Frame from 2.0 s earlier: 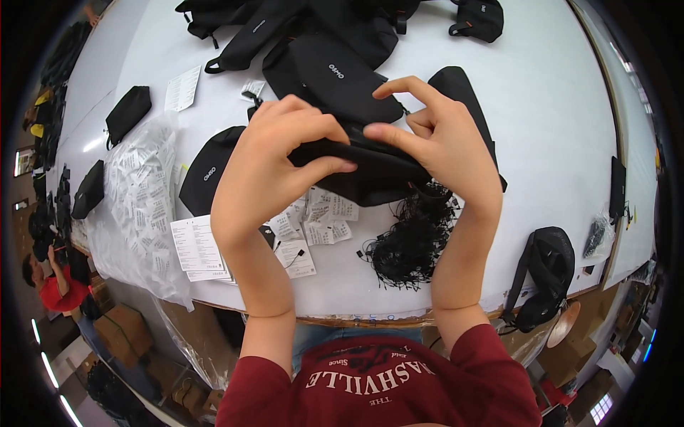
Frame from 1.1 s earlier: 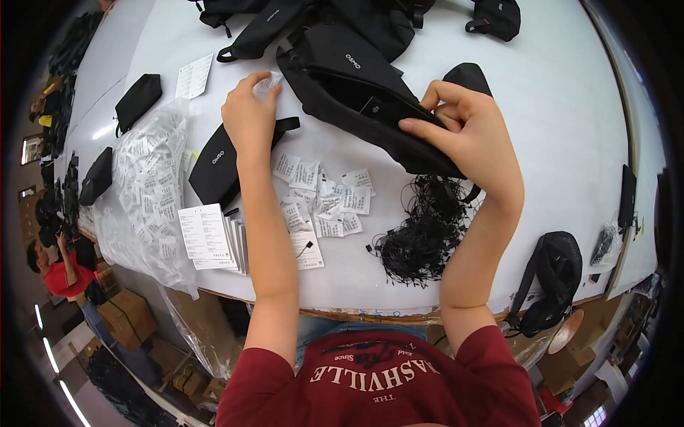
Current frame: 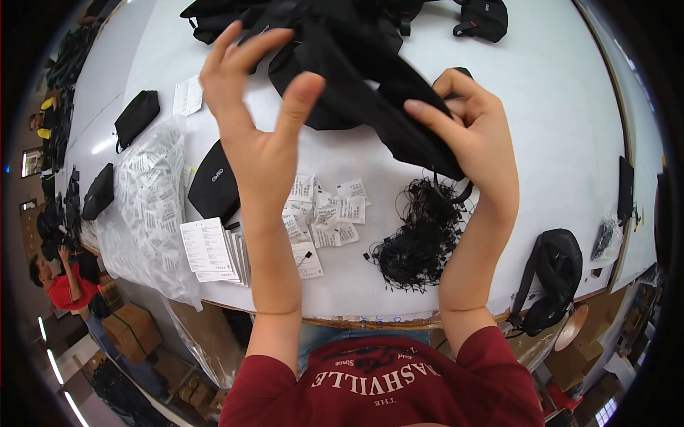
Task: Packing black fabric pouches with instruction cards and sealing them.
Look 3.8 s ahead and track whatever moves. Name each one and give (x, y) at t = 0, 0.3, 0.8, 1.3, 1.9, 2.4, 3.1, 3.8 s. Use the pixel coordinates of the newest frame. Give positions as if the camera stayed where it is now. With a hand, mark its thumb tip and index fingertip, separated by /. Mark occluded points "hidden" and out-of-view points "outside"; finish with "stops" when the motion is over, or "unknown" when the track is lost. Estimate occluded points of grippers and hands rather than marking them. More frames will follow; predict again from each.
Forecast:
black OSMO zip pouch: (379, 96) (362, 104) (322, 96) (352, 125) (332, 121) (324, 89) (345, 110) (503, 119)
left hand: (346, 96)/(307, 63) (353, 79)/(360, 69) (281, 74)/(304, 56) (335, 86)/(340, 77) (304, 74)/(318, 71) (268, 70)/(292, 59) (292, 97)/(269, 44) (413, 145)/(414, 130)
right hand: (410, 109)/(430, 117) (392, 112)/(411, 118) (372, 119)/(388, 110) (432, 78)/(438, 45) (380, 156)/(382, 152) (357, 181)/(343, 126) (426, 144)/(426, 60) (503, 149)/(507, 138)

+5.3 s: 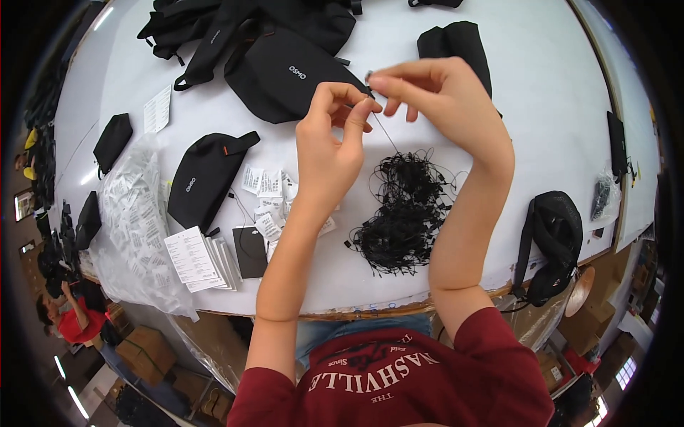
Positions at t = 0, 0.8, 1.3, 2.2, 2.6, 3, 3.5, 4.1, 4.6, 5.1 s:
black hang-tag string: (376, 112) (375, 113) (381, 104) (462, 90) (443, 79) (451, 78) (476, 12) (356, 134) (353, 60) (341, 67)
black and white folded instruction card: (190, 257) (190, 257) (190, 257) (190, 257) (190, 257) (190, 257) (190, 257) (198, 243) (250, 169) (323, 102)
left hand: (368, 101)/(361, 103) (370, 100)/(360, 98) (377, 105)/(365, 98) (420, 158)/(416, 144) (422, 164)/(419, 144) (422, 150)/(424, 152) (401, 167)/(399, 143) (223, 240)/(178, 236) (263, 147)/(244, 133) (330, 101)/(320, 89)
right hand: (379, 84)/(375, 87) (369, 79)/(369, 77) (373, 84)/(375, 85) (529, 35)/(505, 21) (465, 32)/(455, 36) (488, 31)/(472, 28) (522, 35)/(509, 20) (369, 52)/(362, 53) (362, 71)/(369, 72) (352, 78)/(362, 77)

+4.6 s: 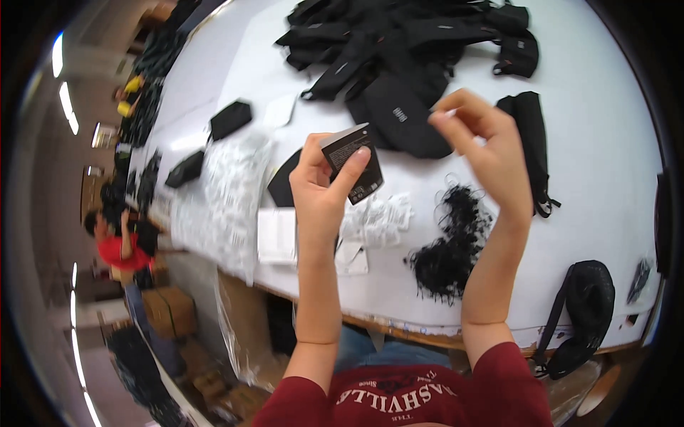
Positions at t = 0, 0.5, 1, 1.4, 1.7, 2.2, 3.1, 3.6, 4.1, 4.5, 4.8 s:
black OSMO zip pouch: (398, 115) (398, 115) (398, 115) (398, 115) (398, 115) (396, 127) (391, 123) (388, 117) (376, 115) (378, 115) (381, 118)
black hang-tag string: (433, 110) (425, 114) (443, 132) (436, 151) (420, 134) (445, 114) (477, 117) (408, 135) (400, 143) (408, 125) (406, 124)
black and white folded instruction card: (353, 163) (411, 130) (421, 139) (420, 166) (412, 152) (453, 142) (463, 135) (428, 143) (391, 152) (391, 133) (414, 123)
left hand: (364, 154)/(353, 141) (415, 136)/(410, 126) (430, 148)/(428, 130) (416, 142)/(426, 149) (410, 127)/(410, 128) (358, 149)/(388, 113) (393, 182)/(406, 174) (386, 145)/(375, 132) (384, 146)/(378, 134) (367, 122)/(363, 116) (355, 122)/(363, 119)
right hand: (437, 118)/(442, 121) (431, 122)/(437, 123) (444, 141)/(453, 128) (441, 164)/(448, 149) (424, 139)/(426, 148) (450, 126)/(450, 134) (482, 129)/(485, 135) (419, 146)/(421, 143) (406, 145)/(406, 138) (414, 124)/(411, 122) (451, 120)/(445, 116)

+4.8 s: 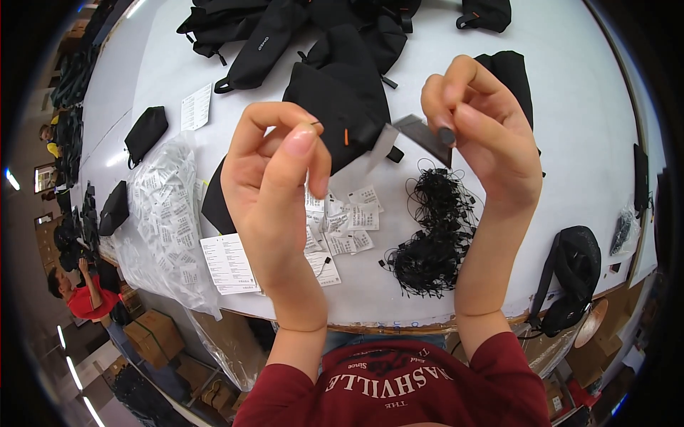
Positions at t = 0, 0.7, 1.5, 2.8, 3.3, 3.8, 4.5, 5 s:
black OSMO zip pouch: (337, 112) (343, 144) (336, 98) (376, 102) (396, 126) (386, 119) (363, 81) (351, 125)
black hang-tag string: (385, 126) (356, 163) (394, 127) hidden hidden hidden hidden (452, 97)
black and white folded instruction card: (415, 141) (411, 213) (412, 183) hidden hidden hidden (440, 122) (545, 43)
left hand: (300, 136)/(310, 124) (314, 130)/(310, 112) (379, 132)/(372, 132) (350, 134)/(368, 130) (365, 149)/(383, 126) (370, 142)/(373, 125) (337, 106)/(314, 112) (350, 152)/(345, 144)
right hand: (456, 114)/(442, 105) (394, 206)/(396, 194) (405, 116)/(403, 122) (409, 125)/(407, 100) (451, 114)/(445, 104) (428, 129)/(424, 115) (401, 149)/(412, 72) (618, 161)/(537, 45)

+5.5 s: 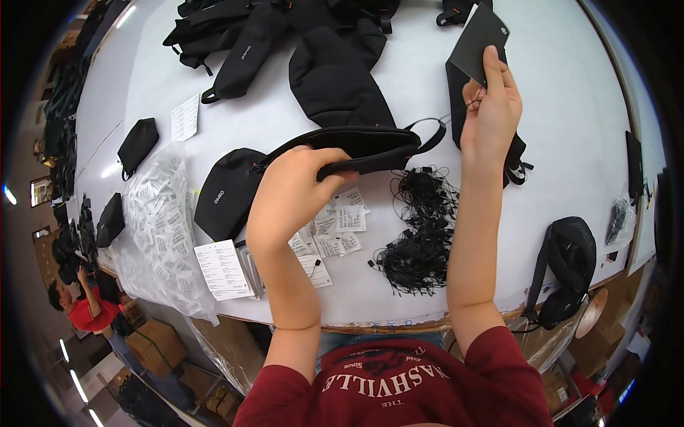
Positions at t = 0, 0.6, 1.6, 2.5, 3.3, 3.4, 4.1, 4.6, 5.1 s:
black OSMO zip pouch: (347, 149) (347, 160) (337, 142) (365, 155) (351, 94) (350, 88) (296, 99) (296, 107) (311, 122)
black and white folded instruction card: (479, 45) (332, 131) (346, 123) hidden hidden hidden hidden hidden hidden
left hand: (345, 178)/(341, 167) (333, 149)/(306, 107) (264, 190)/(257, 187) (348, 155)/(343, 146) (314, 109)/(250, 85) (323, 105)/(284, 87) (265, 111)/(287, 94) (273, 106)/(287, 90) (315, 122)/(309, 99)
right hand: (492, 51)/(479, 64) (361, 136)/(368, 129) (371, 132)/(369, 121) (387, 140)/(388, 127) (387, 92)/(387, 86) (387, 82)/(387, 74) (357, 132)/(353, 97) (362, 133)/(365, 110) (405, 70)/(393, 67)

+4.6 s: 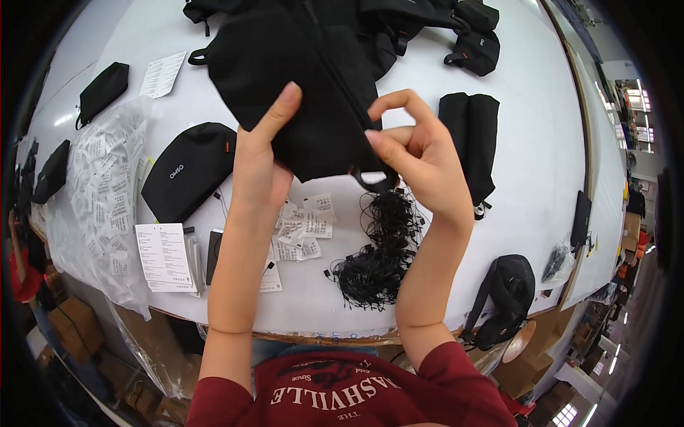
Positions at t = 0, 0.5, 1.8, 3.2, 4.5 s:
black OSMO zip pouch: (305, 94) (314, 114) (317, 165) (331, 121) (343, 112)
left hand: (283, 84)/(295, 73) (325, 115)/(315, 90) (315, 109)/(318, 103) (249, 72)/(275, 65) (295, 101)/(273, 56)
right hand: (366, 140)/(372, 120) (428, 96)/(415, 89) (356, 122)/(355, 112) (388, 122)/(390, 93) (436, 115)/(435, 66)

